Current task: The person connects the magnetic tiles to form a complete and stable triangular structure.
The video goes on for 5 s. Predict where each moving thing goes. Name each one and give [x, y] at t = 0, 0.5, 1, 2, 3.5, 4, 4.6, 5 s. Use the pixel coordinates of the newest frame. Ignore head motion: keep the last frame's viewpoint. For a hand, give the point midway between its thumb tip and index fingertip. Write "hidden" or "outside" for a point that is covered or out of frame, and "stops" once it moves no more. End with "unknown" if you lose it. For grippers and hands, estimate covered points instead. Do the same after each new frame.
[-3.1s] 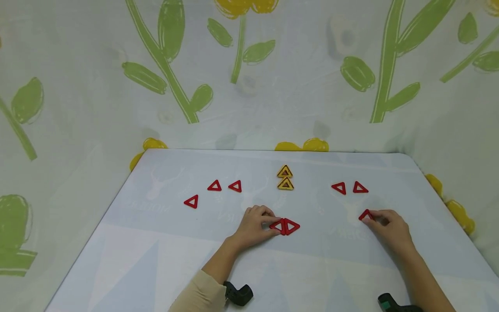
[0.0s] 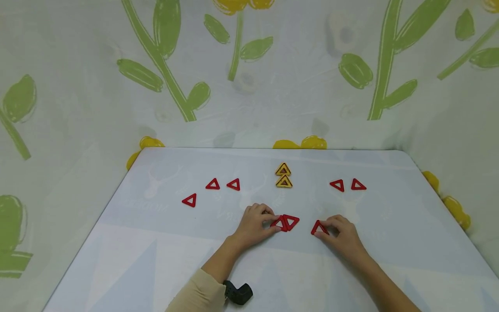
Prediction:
red triangle magnetic tile: [319, 229] [309, 231] [303, 231] [300, 228] [298, 235] stops
right hand: [317, 231] [307, 233] [300, 232] [299, 230] [343, 189] [343, 185] [339, 189] [335, 193]

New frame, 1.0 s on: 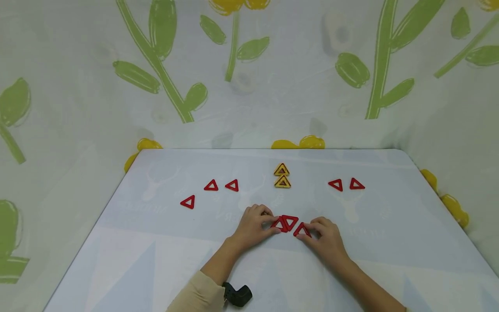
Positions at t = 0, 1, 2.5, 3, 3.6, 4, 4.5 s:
red triangle magnetic tile: [336, 185] [336, 185] [336, 185] [336, 185] [333, 187] [331, 189] [329, 194]
right hand: [299, 232] [298, 230] [342, 188] [341, 184] [337, 189] [334, 193] [331, 197]

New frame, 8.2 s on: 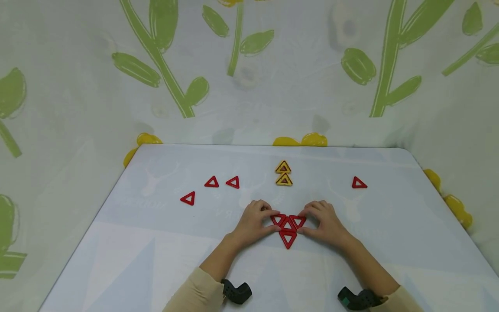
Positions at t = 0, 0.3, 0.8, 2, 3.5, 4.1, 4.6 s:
red triangle magnetic tile: [298, 221] [297, 221] [297, 220] [295, 218] [288, 221] [288, 222] [284, 221]
right hand: [297, 224] [297, 225] [300, 222] [296, 218] [290, 226] [286, 236] [292, 230]

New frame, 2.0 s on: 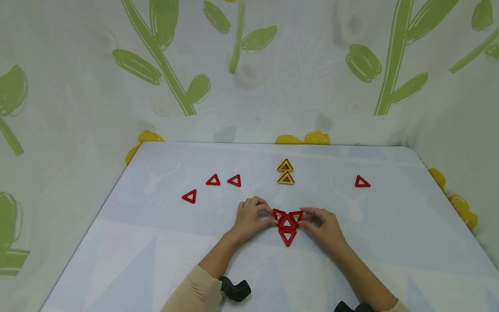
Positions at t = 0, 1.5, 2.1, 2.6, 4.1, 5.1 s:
red triangle magnetic tile: [288, 237] [287, 237] [289, 237] [292, 232] [294, 224] [289, 221]
red triangle magnetic tile: [296, 218] [290, 220] [289, 222] [286, 220] hidden hidden
right hand: [298, 218] [292, 226] [287, 236] [294, 230] [295, 226] [289, 225]

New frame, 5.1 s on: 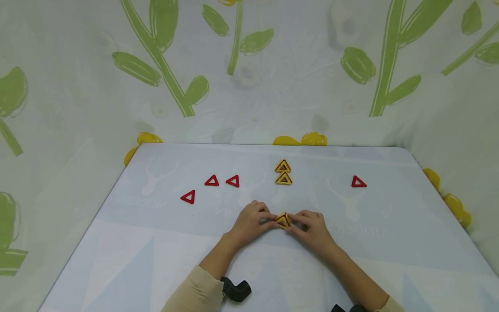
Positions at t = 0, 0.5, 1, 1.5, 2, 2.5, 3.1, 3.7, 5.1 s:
joined pair of red and yellow triangle tiles: [282, 220] [283, 215] [283, 203] [283, 196] stops
red triangle magnetic tile: [358, 182] [358, 182] [358, 182] [358, 182] [358, 182] [358, 182] [358, 182] [358, 183] [349, 194]
red triangle magnetic tile: [233, 181] [233, 181] [233, 181] [233, 181] [233, 181] [233, 181] [233, 181] [234, 182] [241, 191]
left hand: [276, 223] [278, 218] [278, 207] [278, 198] [278, 194] [266, 194] [235, 183] [234, 182] [244, 190]
right hand: [287, 224] [287, 219] [287, 208] [286, 199] [288, 194] [301, 195] [334, 188] [358, 183] [348, 194]

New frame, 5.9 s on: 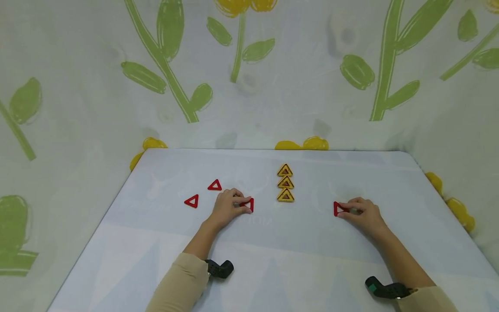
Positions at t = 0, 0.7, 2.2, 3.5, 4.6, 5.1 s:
red triangle magnetic tile: [339, 209] [331, 217] [302, 228] [295, 231] stops
red triangle magnetic tile: [249, 205] [251, 208] [280, 227] stops
left hand: [249, 205] [251, 210] [281, 228] [284, 230] [225, 210] [198, 203]
right hand: [341, 210] [331, 218] [301, 229] [294, 232] stops

